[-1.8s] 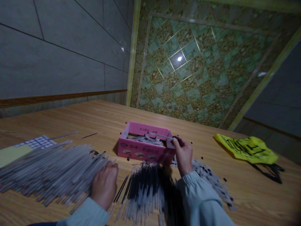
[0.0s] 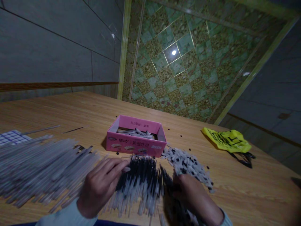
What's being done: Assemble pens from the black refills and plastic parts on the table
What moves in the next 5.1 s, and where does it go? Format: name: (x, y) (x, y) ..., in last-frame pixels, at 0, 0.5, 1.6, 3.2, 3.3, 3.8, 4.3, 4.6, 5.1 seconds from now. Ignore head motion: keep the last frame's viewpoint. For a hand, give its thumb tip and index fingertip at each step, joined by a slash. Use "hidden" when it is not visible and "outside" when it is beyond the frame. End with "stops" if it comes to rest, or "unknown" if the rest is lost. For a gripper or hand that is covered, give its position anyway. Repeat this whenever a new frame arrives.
translucent pen barrel: (118, 171) (127, 170) (128, 172) (126, 170) (128, 171) (129, 173) stops
left hand: (119, 172)/(128, 164) (127, 166)/(127, 163) (129, 169)/(129, 165) (127, 170)/(126, 167) (128, 170)/(127, 167) (129, 171)/(127, 170) (127, 170)/(126, 168) (130, 168)/(128, 169) (129, 169)/(128, 171)
right hand: (179, 191)/(175, 193) (176, 201)/(173, 204) (155, 190)/(152, 196) (173, 189)/(175, 186) (172, 190)/(175, 187) (166, 174)/(162, 168) (165, 183)/(162, 186) (153, 183)/(150, 181) (148, 187)/(149, 185)

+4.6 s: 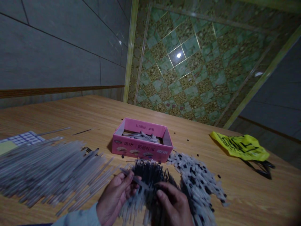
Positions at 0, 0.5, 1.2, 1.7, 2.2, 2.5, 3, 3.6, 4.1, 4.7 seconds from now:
translucent pen barrel: (135, 180) (135, 180) (136, 182) (137, 183) (137, 184) (137, 184) (136, 183) (136, 184) (136, 184) (137, 188)
black pen refill: (154, 190) (152, 192) (144, 188) (139, 184) (138, 184) (137, 184) (137, 184) (137, 184) (137, 184) (137, 190)
left hand: (136, 174)/(133, 174) (135, 174)/(133, 176) (138, 177)/(133, 179) (140, 180)/(135, 181) (139, 179)/(134, 180) (140, 180)/(134, 181) (139, 179)/(133, 180) (138, 179)/(134, 179) (140, 180)/(137, 180) (139, 177)/(140, 180)
right hand: (159, 191)/(156, 188) (154, 196)/(155, 193) (154, 197)/(155, 199) (159, 191)/(156, 203) (156, 197)/(156, 206) (157, 199)/(156, 205) (154, 201)/(153, 201) (155, 201)/(155, 210) (154, 200)/(155, 214) (200, 193)/(198, 191)

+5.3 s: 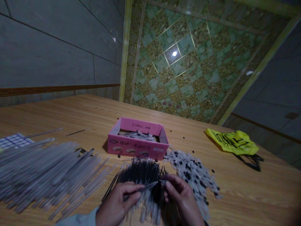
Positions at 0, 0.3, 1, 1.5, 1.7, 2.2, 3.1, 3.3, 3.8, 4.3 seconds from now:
translucent pen barrel: (142, 189) (143, 192) (143, 197) (144, 200) (145, 195) (159, 152) hidden hidden hidden hidden
translucent pen barrel: hidden hidden hidden hidden hidden (99, 167) (111, 159) (115, 154) (115, 164) (119, 166)
black pen refill: (142, 189) (143, 192) (143, 197) (144, 200) (145, 195) (159, 152) hidden hidden hidden hidden
small plastic pen cap: (164, 178) (161, 186) (155, 194) (154, 197) (154, 192) (172, 159) hidden hidden hidden hidden
left hand: (142, 194)/(147, 189) (143, 196)/(148, 192) (143, 200)/(147, 204) (142, 202)/(147, 206) (143, 193)/(147, 198) (99, 178)/(100, 176) (107, 165)/(108, 166) (118, 162)/(118, 157) (120, 166)/(119, 164) (122, 164)/(124, 165)
right hand: (166, 182)/(163, 179) (163, 187)/(162, 184) (156, 194)/(158, 195) (155, 195)/(157, 197) (155, 192)/(157, 192) (173, 160)/(173, 157) (179, 193)/(175, 190) (180, 197)/(176, 194) (151, 203)/(156, 203) unknown

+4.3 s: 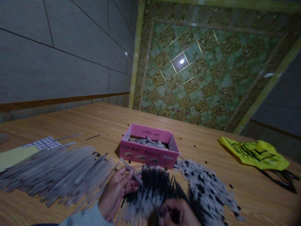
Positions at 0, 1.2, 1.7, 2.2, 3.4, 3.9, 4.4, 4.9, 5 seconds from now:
translucent pen barrel: (132, 171) (138, 180) (139, 182) (140, 183) (140, 183) (141, 180) (137, 176) (141, 176) (143, 176)
left hand: (134, 170)/(136, 171) (136, 182)/(137, 178) (137, 182)/(138, 180) (139, 182)/(139, 179) (141, 179)/(139, 182) (143, 179)/(142, 181) (140, 175)/(139, 177) (146, 175)/(145, 178) (148, 173)/(148, 178)

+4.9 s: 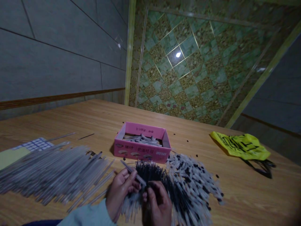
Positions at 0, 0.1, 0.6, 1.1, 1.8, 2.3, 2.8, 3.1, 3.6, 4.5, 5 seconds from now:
translucent pen barrel: (133, 173) (135, 173) (132, 175) (133, 176) (133, 177) stops
black pen refill: hidden hidden hidden hidden (149, 185) (145, 183) (136, 180) stops
right hand: (150, 189)/(149, 186) (152, 189)/(152, 182) (152, 191)/(151, 184) (155, 186)/(154, 182) (150, 188)/(151, 185) (150, 187)/(151, 186) (154, 186)/(150, 189) (153, 187)/(150, 191) (153, 188)/(150, 191) (185, 184)/(182, 185) (183, 181)/(179, 173)

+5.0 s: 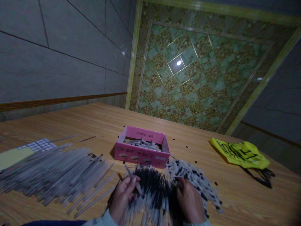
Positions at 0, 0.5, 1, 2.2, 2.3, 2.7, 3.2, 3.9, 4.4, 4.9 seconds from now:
translucent pen barrel: (134, 181) (146, 188) (151, 190) (147, 193) (148, 193) (157, 155) (151, 147) hidden hidden hidden
translucent pen barrel: hidden hidden hidden hidden hidden hidden (106, 173) (117, 171) (129, 179) (129, 180)
black pen refill: (135, 181) (146, 188) (151, 190) (147, 193) (148, 193) (157, 155) (151, 147) hidden hidden hidden
small plastic pen cap: (177, 181) (169, 175) (163, 182) (157, 190) (157, 190) (170, 158) (160, 151) hidden hidden hidden
left hand: (137, 178)/(138, 179) (147, 193)/(149, 193) (146, 194)/(151, 193) (139, 193)/(143, 202) (139, 194)/(144, 201) (123, 176)/(123, 171) (98, 194)/(107, 188) (119, 166)/(118, 162) (128, 176)/(128, 176) (128, 176)/(130, 173)
right hand: (181, 187)/(177, 179) (170, 177)/(168, 174) (167, 180)/(165, 177) (157, 186)/(157, 189) (156, 186)/(156, 189) (173, 159)/(170, 157) (160, 152)/(159, 149) (157, 189)/(152, 193) (152, 183)/(162, 164) (165, 183)/(169, 179)

